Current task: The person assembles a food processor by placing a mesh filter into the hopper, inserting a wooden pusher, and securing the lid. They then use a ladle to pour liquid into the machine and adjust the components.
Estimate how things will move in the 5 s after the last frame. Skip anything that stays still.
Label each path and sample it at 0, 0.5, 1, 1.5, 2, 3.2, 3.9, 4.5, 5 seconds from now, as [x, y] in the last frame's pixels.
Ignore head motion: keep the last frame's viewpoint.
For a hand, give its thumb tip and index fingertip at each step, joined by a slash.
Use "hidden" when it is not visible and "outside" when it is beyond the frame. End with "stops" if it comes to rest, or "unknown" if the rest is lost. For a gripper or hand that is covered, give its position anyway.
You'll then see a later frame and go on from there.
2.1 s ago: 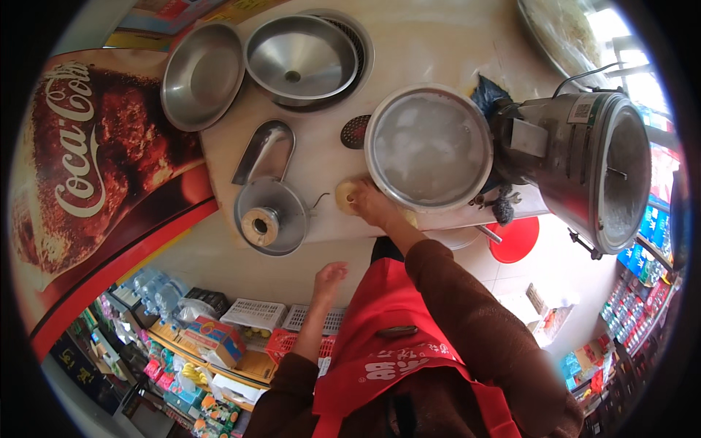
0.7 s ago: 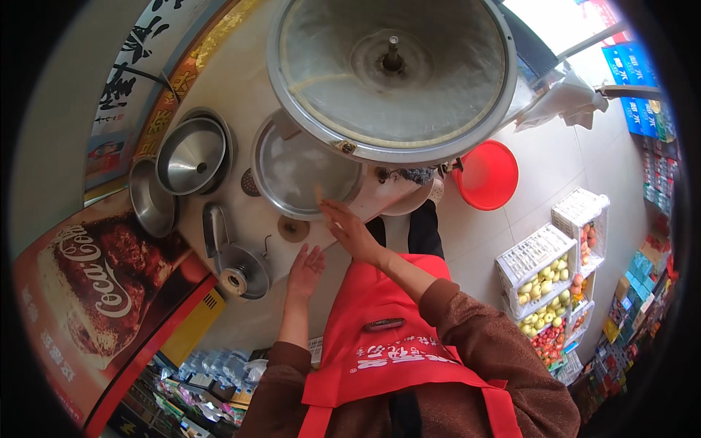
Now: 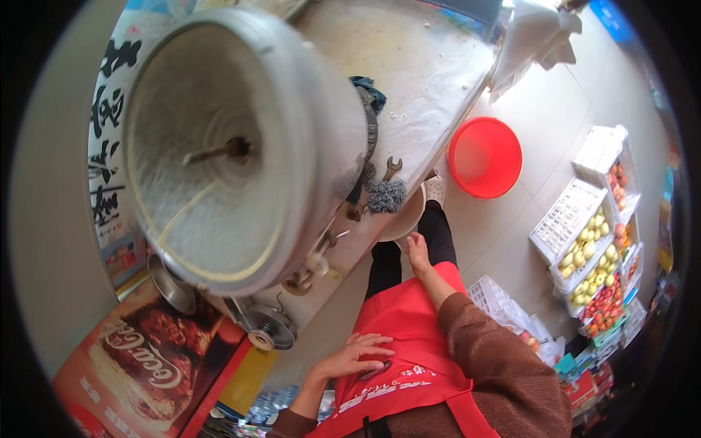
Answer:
thin yellow rubber disc: [290, 240] [288, 230] [290, 235] [293, 240] [296, 245] hidden hidden [200, 311] [208, 325]
left hand: [381, 369]/[393, 354] [375, 369]/[389, 349] [380, 369]/[392, 343] [345, 349]/[347, 328] [300, 290]/[308, 280] [215, 258]/[226, 226] [207, 263]/[222, 264] [191, 296]/[218, 256] [228, 301]/[213, 266]
right hand: [405, 235]/[408, 233] [396, 219]/[412, 213] [403, 215]/[405, 208] [312, 239]/[305, 230] [315, 237]/[319, 234] [223, 257]/[223, 230] [261, 250]/[267, 249] [245, 296]/[241, 287] [256, 321]/[239, 302]

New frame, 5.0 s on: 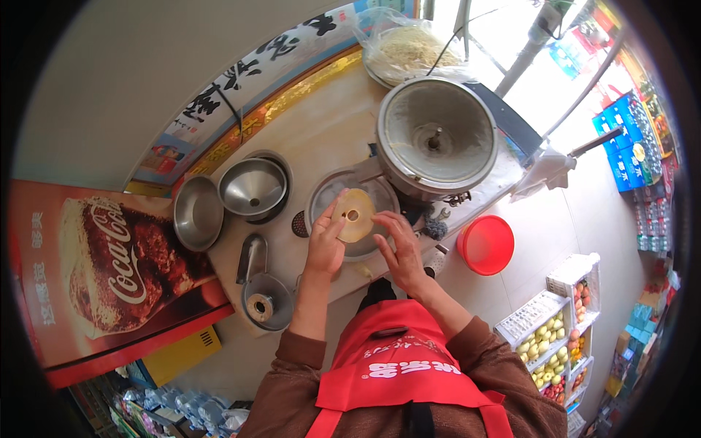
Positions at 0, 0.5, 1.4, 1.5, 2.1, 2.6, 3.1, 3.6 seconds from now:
thin yellow rubber disc: [353, 216] [408, 187] [489, 131] [460, 121] [432, 135] [429, 144] stops
left hand: [348, 220]/[349, 193] [395, 195]/[389, 148] [459, 105]/[461, 113] [457, 105]/[458, 103] [425, 131]/[429, 125] [419, 137]/[422, 138] [416, 142]/[416, 143] [419, 151]/[421, 151]
right hand: [374, 237]/[375, 217] [426, 188]/[428, 167] [508, 135]/[507, 119] [477, 120]/[478, 102] [447, 130]/[448, 121] [445, 146]/[441, 145] [445, 143]/[443, 144] [446, 131]/[438, 125]

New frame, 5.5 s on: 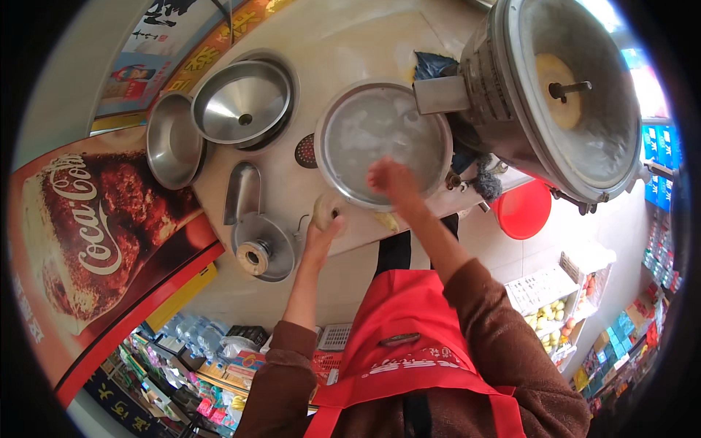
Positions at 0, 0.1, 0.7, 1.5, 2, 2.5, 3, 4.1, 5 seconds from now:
round tan grinding stone: [324, 211] [336, 200] [373, 169] [360, 162] [367, 162] [372, 166] [370, 156] [379, 146] [373, 152]
steel wool scrubber: [487, 185] [487, 185] [487, 185] [484, 183] [405, 145] [369, 151] [373, 125] [394, 116] [364, 132]
left hand: [341, 222]/[336, 212] [348, 212]/[342, 201] [377, 177]/[368, 167] [365, 168]/[357, 160] [366, 170]/[361, 161] [361, 178]/[362, 167] [372, 165]/[364, 153] [383, 149]/[377, 137] [372, 165]/[368, 158]
right hand: [385, 162]/[372, 163] [368, 181]/[356, 179] [382, 159]/[376, 144] [478, 190]/[489, 177] [403, 159]/[403, 142] [383, 148]/[380, 142] [387, 143]/[383, 137] [394, 133]/[392, 130] [369, 154]/[365, 151]

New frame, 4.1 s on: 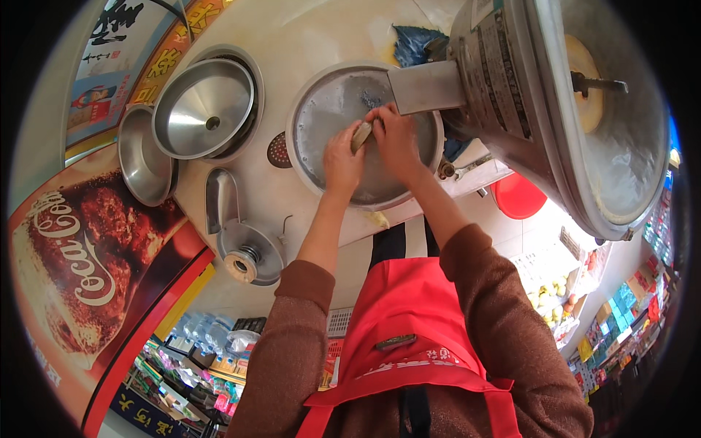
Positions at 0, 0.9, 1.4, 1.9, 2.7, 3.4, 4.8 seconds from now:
round tan grinding stone: [360, 136] [355, 142] [352, 145] [362, 144] [350, 153] [338, 151] [349, 200]
steel wool scrubber: [373, 104] [339, 126] [363, 110] [358, 114] [455, 162] [485, 168] [485, 168]
left hand: [365, 140]/[356, 127] [354, 158]/[350, 150] [348, 159]/[342, 144] [367, 150]/[358, 134] [349, 152]/[344, 146] [336, 153]/[329, 144] [325, 204]/[331, 191]
right hand: [376, 121]/[373, 119] [349, 149]/[343, 147] [368, 128]/[366, 126] [377, 121]/[375, 118] [459, 156]/[460, 149] [448, 191]/[450, 177] [362, 224]/[355, 200]

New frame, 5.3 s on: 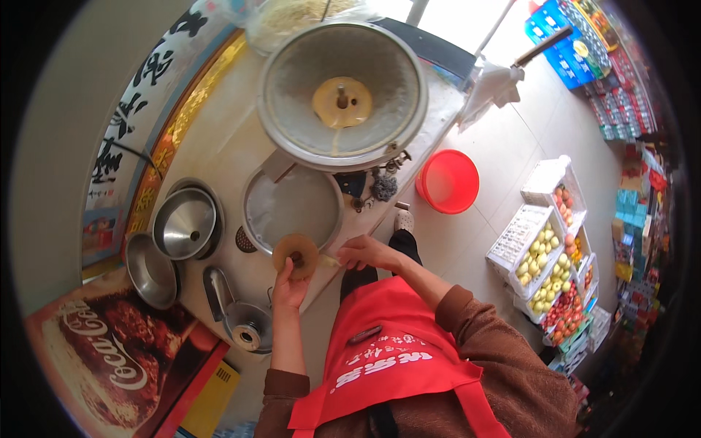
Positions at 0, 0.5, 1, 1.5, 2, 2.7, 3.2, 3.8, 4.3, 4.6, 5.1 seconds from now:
round tan grinding stone: [296, 256] [278, 268] [289, 262] [292, 257] [296, 252] [289, 234] hidden hidden [228, 255] [222, 267] [262, 240]
long-handled steel ladle: [402, 206] [391, 207] [384, 223] [390, 238] [420, 252] [451, 215] [323, 227] [288, 233] [271, 260] [260, 280] [257, 273]
left hand: [285, 259]/[293, 250] [269, 265]/[274, 263] [281, 259]/[285, 257] [283, 256]/[289, 254] [286, 251]/[293, 247] [282, 234]/[285, 232] [287, 207]/[290, 204] [289, 206]/[292, 204] [232, 254]/[229, 254] [220, 271]/[216, 267] [245, 246]/[256, 232]
right hand: [342, 252]/[342, 261] [392, 210]/[393, 205] [388, 239]/[390, 232] [393, 254]/[394, 257] [434, 274]/[430, 274] [488, 276]/[483, 272] [409, 296]/[406, 270] [405, 283]/[392, 262] [362, 287]/[356, 272] [314, 289]/[311, 290] [289, 263]/[268, 221]

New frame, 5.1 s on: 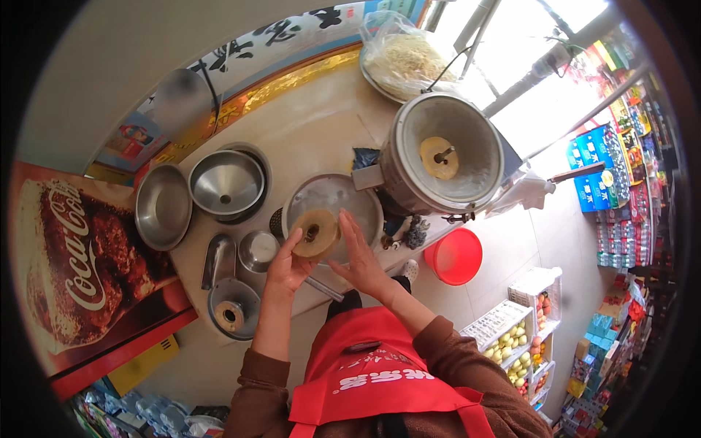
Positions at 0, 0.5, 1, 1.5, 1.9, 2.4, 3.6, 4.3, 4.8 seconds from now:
round tan grinding stone: [313, 232] [415, 206] [455, 159] [520, 157] [536, 168] [528, 171] [485, 178] [488, 148] [435, 152]
left hand: [298, 230]/[308, 224] [370, 210]/[376, 189] [446, 166]/[435, 163] [408, 168]/[394, 141] [433, 226]/[412, 188] [441, 215]/[434, 187] [479, 174]/[475, 181] [444, 196]/[403, 146] [446, 196]/[401, 148]
right hand: [332, 262]/[341, 217] [430, 218]/[433, 192] [454, 197]/[473, 118] [514, 178]/[519, 139] [534, 181]/[532, 154] [546, 185]/[513, 159] [482, 214]/[492, 137] [508, 162]/[467, 124] [429, 170]/[439, 121]

